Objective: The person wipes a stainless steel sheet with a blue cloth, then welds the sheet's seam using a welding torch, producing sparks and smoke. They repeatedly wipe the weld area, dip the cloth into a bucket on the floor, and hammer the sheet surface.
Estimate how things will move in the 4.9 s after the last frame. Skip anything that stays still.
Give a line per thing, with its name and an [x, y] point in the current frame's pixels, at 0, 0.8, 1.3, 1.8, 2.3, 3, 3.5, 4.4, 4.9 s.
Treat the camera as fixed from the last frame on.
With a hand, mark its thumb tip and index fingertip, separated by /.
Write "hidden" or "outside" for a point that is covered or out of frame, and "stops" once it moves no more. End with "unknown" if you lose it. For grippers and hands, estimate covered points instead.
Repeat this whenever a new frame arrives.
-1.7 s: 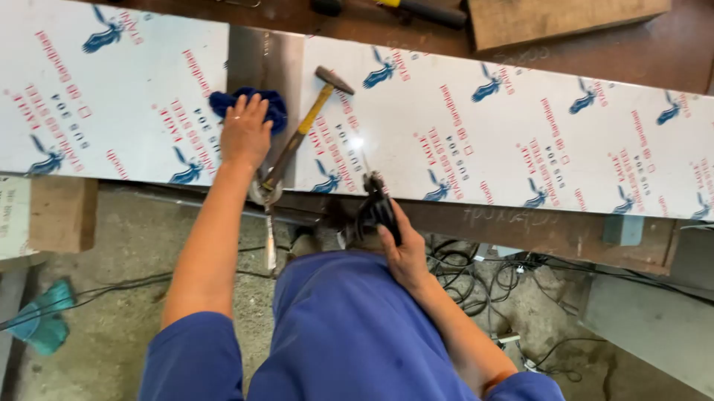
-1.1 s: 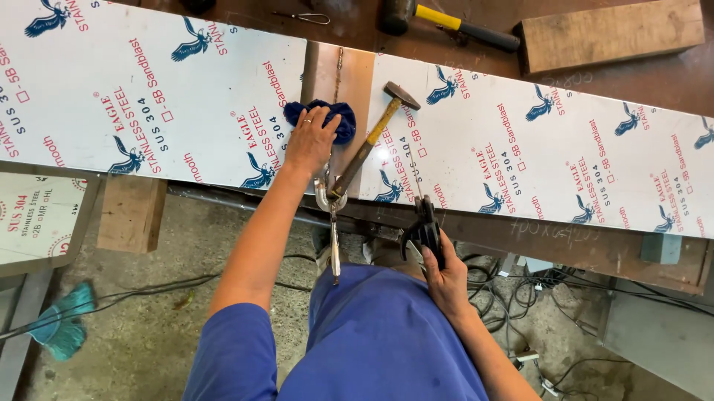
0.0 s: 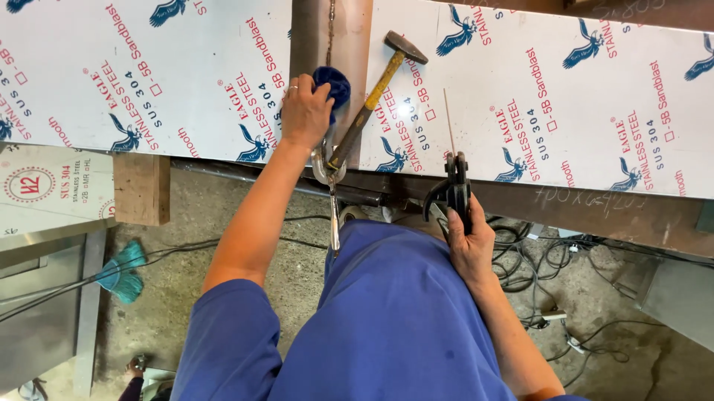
blue cloth: [328, 87] [329, 75] [331, 78] [331, 77] [331, 75] [263, 70] [263, 70] [263, 70] [283, 67]
small hammer with yellow and black handle: [371, 100] [371, 100] [371, 100] [371, 100] [371, 100] [371, 100] [340, 121] [313, 127] [355, 119]
black welding torch (electrode holder) with rod: [456, 194] [450, 184] [450, 182] [451, 179] [448, 179] [455, 179] stops
left hand: [332, 104]/[328, 93] [332, 91]/[327, 75] [330, 91]/[326, 74] [329, 89]/[325, 73] [329, 90]/[325, 73] [339, 84]/[326, 85] [352, 132]/[338, 132] [341, 137]/[329, 137] [296, 68]/[274, 55]

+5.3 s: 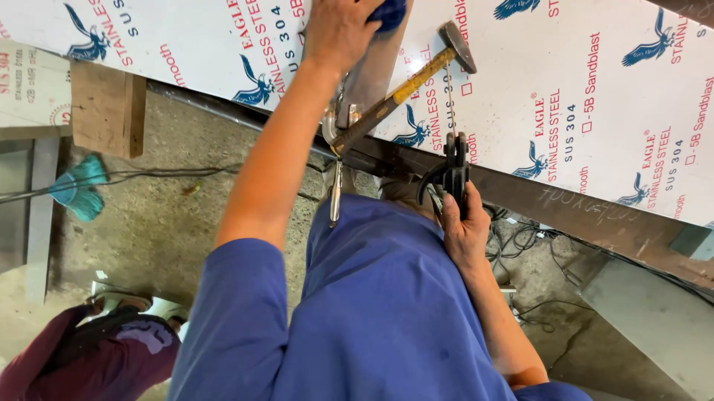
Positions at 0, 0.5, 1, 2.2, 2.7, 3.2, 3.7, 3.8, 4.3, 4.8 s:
blue cloth: [310, 31] [329, 70] hidden hidden [261, 51] [290, 53] [282, 53] [283, 59] [287, 55] [341, 38]
black welding torch (electrode holder) with rod: [455, 174] [449, 175] [460, 192] [486, 178] [491, 154] [458, 151] [442, 158] [438, 160] [440, 165] [470, 153]
right hand: [448, 198]/[457, 180] [444, 199]/[452, 181] [448, 214]/[455, 200] [478, 202]/[482, 186] [488, 177]/[487, 167] [456, 176]/[458, 160] [438, 185]/[443, 169] [436, 187]/[442, 171] [436, 190]/[442, 170] [471, 179]/[475, 157]

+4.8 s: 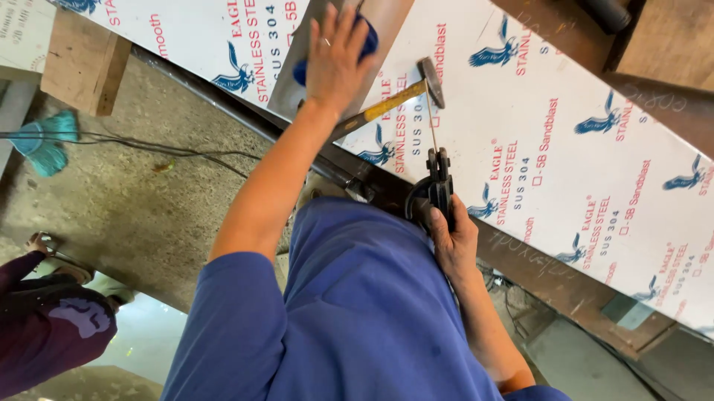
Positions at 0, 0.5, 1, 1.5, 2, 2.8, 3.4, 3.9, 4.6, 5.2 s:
blue cloth: [353, 42] outside outside outside stops
black welding torch (electrode holder) with rod: [440, 187] [444, 127] [367, 56] [368, 49] [367, 46] stops
left hand: [372, 60]/[361, 22] outside outside outside [341, 51]/[351, 43] stops
right hand: [435, 211]/[443, 192] [444, 154]/[465, 118] [367, 81]/[386, 44] [366, 73]/[387, 40] [367, 75]/[387, 38] [367, 67]/[388, 31] stops

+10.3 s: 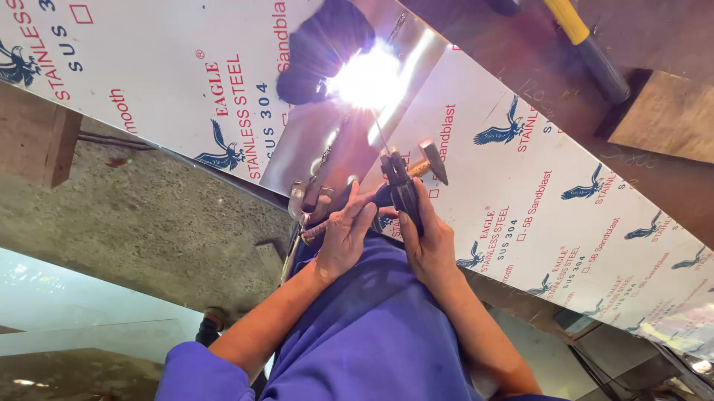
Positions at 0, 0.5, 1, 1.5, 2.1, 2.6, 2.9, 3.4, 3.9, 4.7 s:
blue cloth: [324, 52] [324, 52] [324, 52] [370, 78] [387, 129] [336, 221] [336, 221] [336, 221] [336, 221] [371, 156]
black welding torch (electrode holder) with rod: [400, 189] [401, 190] [409, 190] [454, 194] [471, 227] [470, 227] [442, 247] [393, 257] [403, 270] [444, 242]
left hand: [373, 208]/[382, 192] [374, 207]/[386, 188] [372, 202]/[379, 180] [368, 94]/[381, 70] [376, 116]/[384, 89] [336, 203]/[328, 201] [304, 244]/[303, 234] [191, 260]/[188, 260] [196, 225]/[190, 221] [338, 138]/[336, 116]
right hand: [403, 215]/[421, 178] [402, 216]/[420, 179] [409, 217]/[427, 181] [451, 229]/[475, 197] [465, 267]/[478, 243] [453, 266]/[451, 258] [423, 285]/[422, 276] [378, 296]/[389, 280] [383, 312]/[396, 294] [433, 282]/[446, 265]

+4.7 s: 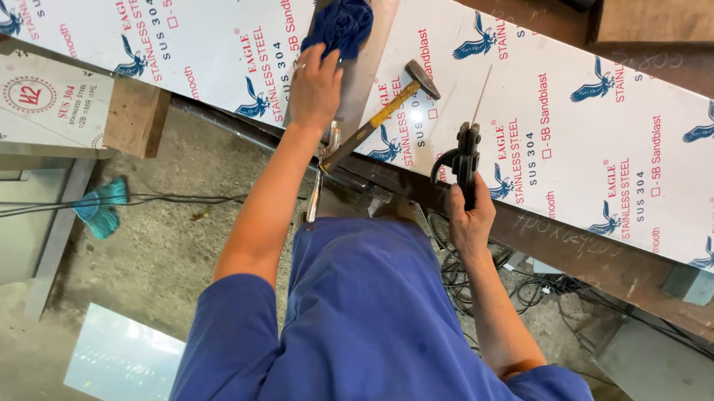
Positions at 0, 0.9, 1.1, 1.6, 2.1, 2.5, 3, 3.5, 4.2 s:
blue cloth: [339, 28] [369, 7] [379, 3] outside [375, 15] [358, 25] [334, 34] [314, 45] [312, 44]
small hammer with yellow and black handle: [376, 120] [376, 120] [376, 120] [376, 120] [376, 120] [376, 120] [400, 112] [389, 60] [389, 59]
black welding torch (electrode holder) with rod: [465, 163] [595, 97] [641, 65] [622, 22] [623, 50] stops
left hand: [339, 74]/[332, 54] [356, 30]/[365, 5] [358, 27]/[366, 5] [351, 23]/[359, 1] [367, 45]/[371, 19] [364, 47]/[368, 25] [349, 56]/[354, 34] [334, 71]/[338, 48] [332, 68]/[335, 47]
right hand: [455, 187]/[466, 171] [567, 110]/[608, 99] [630, 52]/[652, 54] [600, 42]/[628, 40] [508, 92]/[549, 74] [417, 116]/[426, 131] [395, 102]/[408, 106] [387, 62]/[384, 28] [382, 58]/[380, 27]

